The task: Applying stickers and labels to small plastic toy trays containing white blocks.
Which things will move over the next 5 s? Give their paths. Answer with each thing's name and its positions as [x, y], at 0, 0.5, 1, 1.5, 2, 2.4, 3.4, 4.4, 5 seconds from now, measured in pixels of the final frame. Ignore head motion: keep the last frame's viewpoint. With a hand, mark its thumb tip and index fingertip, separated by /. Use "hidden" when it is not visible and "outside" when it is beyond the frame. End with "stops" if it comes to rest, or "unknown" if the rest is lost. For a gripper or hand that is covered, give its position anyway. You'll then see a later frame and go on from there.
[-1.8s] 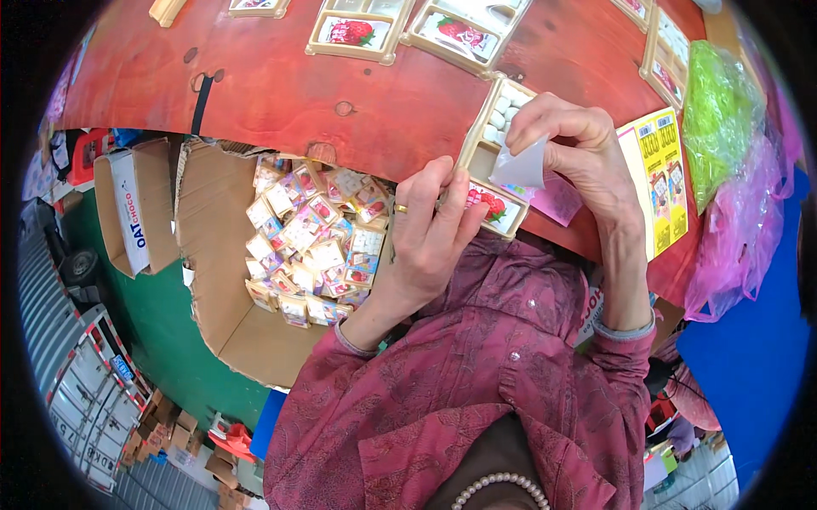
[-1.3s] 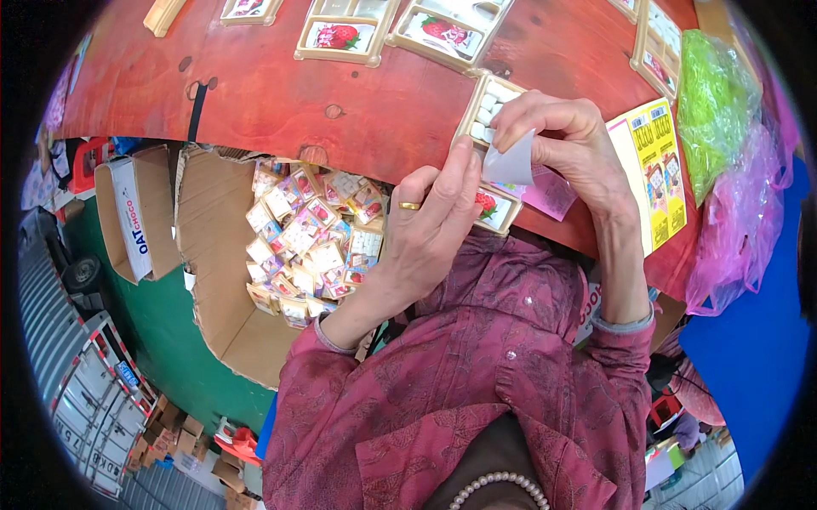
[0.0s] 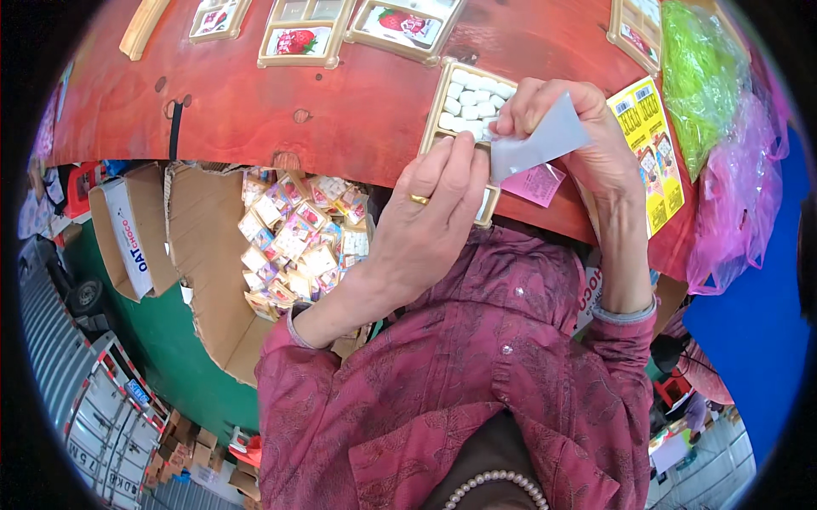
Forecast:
pink label sticker with white back: [513, 159] [515, 162] [464, 150] [473, 148] [474, 155] [475, 152] [493, 155] [462, 138] [460, 135]
left hand: [458, 201]/[472, 157] [450, 209]/[467, 158] [451, 214]/[464, 175] [449, 214]/[467, 170] [448, 214]/[465, 175] [449, 212]/[468, 172] [512, 205]/[504, 141] [463, 169]/[452, 164] [462, 164]/[451, 165]
right hand: [534, 118]/[528, 131] [533, 132]/[541, 143] [497, 145]/[465, 91] [526, 173]/[541, 159] [514, 163]/[537, 180] [560, 136]/[556, 127] [514, 122]/[520, 104] [509, 122]/[519, 113] [511, 138]/[524, 123]

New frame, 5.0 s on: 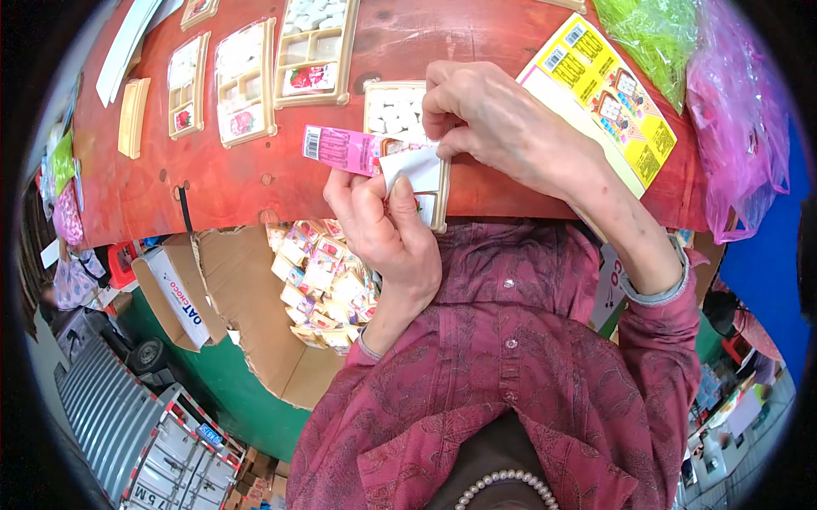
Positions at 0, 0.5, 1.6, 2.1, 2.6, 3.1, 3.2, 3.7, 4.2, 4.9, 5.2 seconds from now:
beige toy tray with white blocks and strawberry card: [406, 153] [405, 153] [405, 150] [406, 148] [412, 149] [402, 153] [402, 153] [398, 155] [397, 146] [400, 130] [401, 127]
pink label sticker with white back: [389, 154] [385, 155] [386, 151] [384, 153] [383, 157] [379, 168] [379, 170] [380, 166] [373, 157] [379, 139] [384, 129]
clear plastic tray lid: [406, 153] [405, 153] [405, 150] [406, 148] [410, 149] [402, 153] [402, 152] [397, 155] [394, 146] [392, 131] [389, 126]
left hand: [399, 179]/[391, 183] [391, 178]/[390, 182] [391, 178]/[392, 180] [382, 181]/[384, 183] [358, 179]/[350, 176] [344, 189]/[321, 172] [357, 200]/[326, 158] [422, 283]/[308, 162] [394, 224]/[354, 199] [397, 211]/[361, 191] [396, 204]/[365, 182]
right hand: [442, 138]/[448, 119] [437, 129]/[443, 109] [446, 167]/[430, 121] [439, 174]/[427, 119] [447, 170]/[426, 113] [440, 171]/[417, 116] [440, 173]/[415, 116] [432, 173]/[413, 116] [426, 172]/[415, 113] [426, 142]/[403, 114] [408, 133]/[407, 107]

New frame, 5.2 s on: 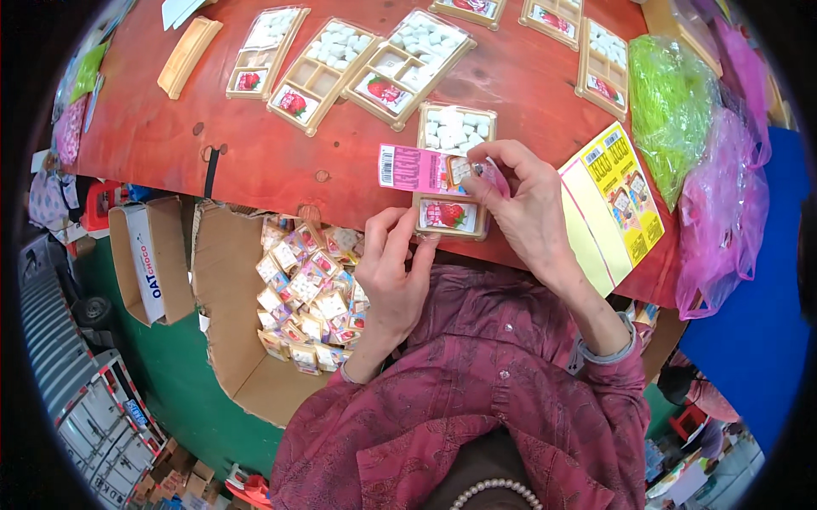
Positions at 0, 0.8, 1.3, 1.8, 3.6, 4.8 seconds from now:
pink label sticker with white back: [451, 171] [475, 187] [487, 184] [635, 199] [581, 146] [587, 152]
clear plastic tray lid: [453, 170] [474, 173] [501, 162] [633, 186] hidden [605, 152]
left hand: [433, 238]/[415, 211] [449, 199]/[457, 170] [468, 189]/[467, 165] [561, 233]/[560, 159] [546, 127]/[542, 103] [582, 156]/[581, 150]
right hand: [470, 181]/[476, 159] [512, 183]/[517, 156] [532, 214]/[546, 189] [625, 196]/[636, 173] [776, 183]/[776, 184] [611, 191]/[616, 172]

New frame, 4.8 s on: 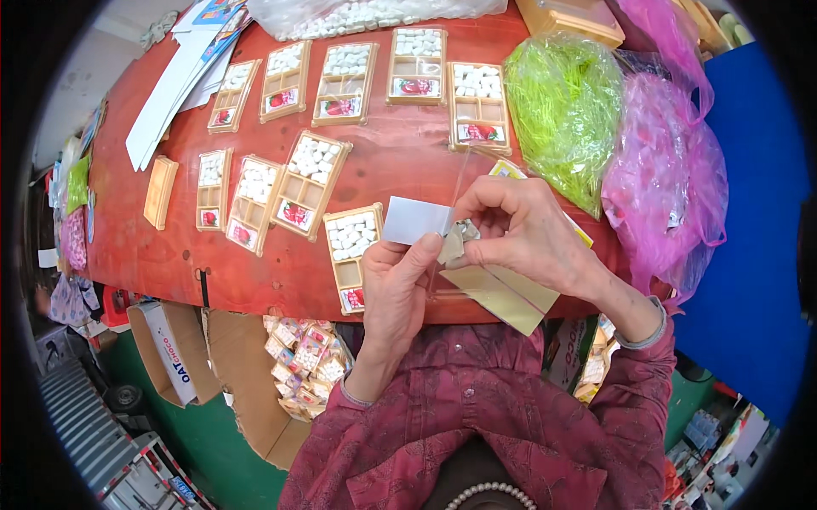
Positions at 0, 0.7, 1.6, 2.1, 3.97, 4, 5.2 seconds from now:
pink label sticker with white back: [434, 227] [485, 244] [481, 250] [460, 256] [475, 264] [475, 263] [483, 261]
clear plastic tray lid: [453, 219] [476, 238] [480, 248] [464, 261] [478, 291] [478, 291] [485, 253]
left hand: [426, 235]/[434, 224] [481, 279]/[475, 221] [480, 248]/[477, 209] [475, 259]/[465, 228] [469, 265]/[460, 222] [470, 268]/[463, 223] [479, 270]/[454, 218]
right hand: [463, 255]/[472, 231] [480, 261]/[489, 239] [490, 252]/[485, 237] [477, 269]/[474, 228] [501, 290]/[496, 270] [496, 294]/[492, 274] [489, 269]/[490, 242]

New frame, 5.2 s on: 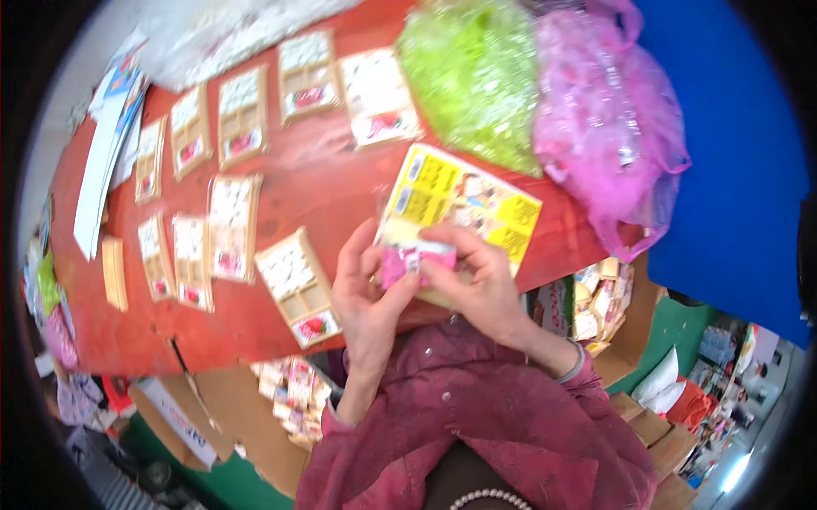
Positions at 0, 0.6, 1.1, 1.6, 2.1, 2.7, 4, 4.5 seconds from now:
pink label sticker with white back: [416, 261] [463, 268] [586, 221] [642, 183] hidden hidden [573, 324] [529, 338]
clear plastic tray lid: [416, 252] [464, 264] [586, 218] [639, 185] outside outside [579, 346] [526, 339]
left hand: [414, 273]/[375, 224] [441, 286]/[420, 239] [420, 286]/[423, 267] [436, 289]/[440, 271] [420, 273]/[417, 259] [418, 270]/[420, 259] [474, 289]/[517, 300] [521, 326]/[519, 313]
right hand: [424, 268]/[419, 239] [480, 269]/[475, 243] [601, 225]/[598, 205] [656, 204]/[666, 184] outside outside [598, 330]/[603, 320] [543, 350]/[540, 331]

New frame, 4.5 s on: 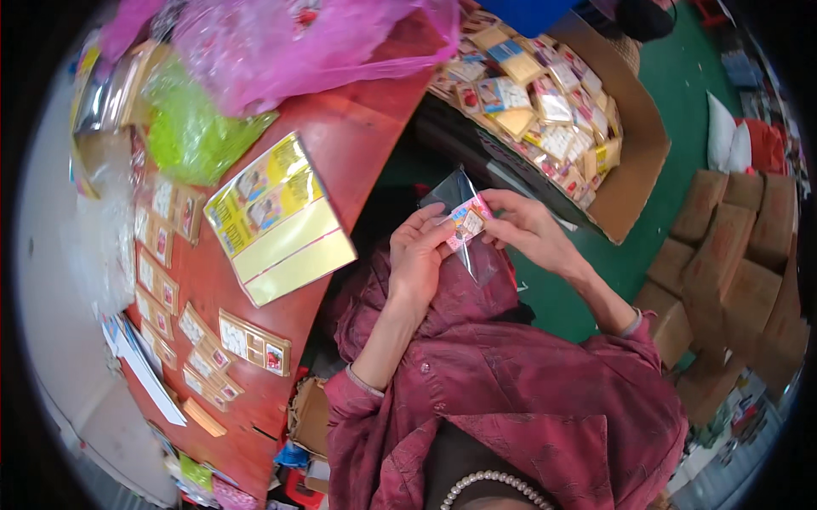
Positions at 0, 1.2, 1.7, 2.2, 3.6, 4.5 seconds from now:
beige toy tray with white blocks and strawberry card: [254, 343] [254, 343] [254, 343] [250, 336] [226, 324] [208, 365]
clear plastic tray lid: hidden hidden hidden hidden [111, 91] [50, 166]
left hand: [445, 220]/[442, 205] [418, 238]/[429, 223] [293, 347]/[280, 333] [297, 329]/[256, 333] [278, 328]/[259, 328] [146, 318]/[139, 295]
right hand: [488, 225]/[475, 205] [420, 192]/[425, 202] [462, 174]/[463, 176] [347, 267]/[304, 244] [134, 96]/[127, 96] unknown

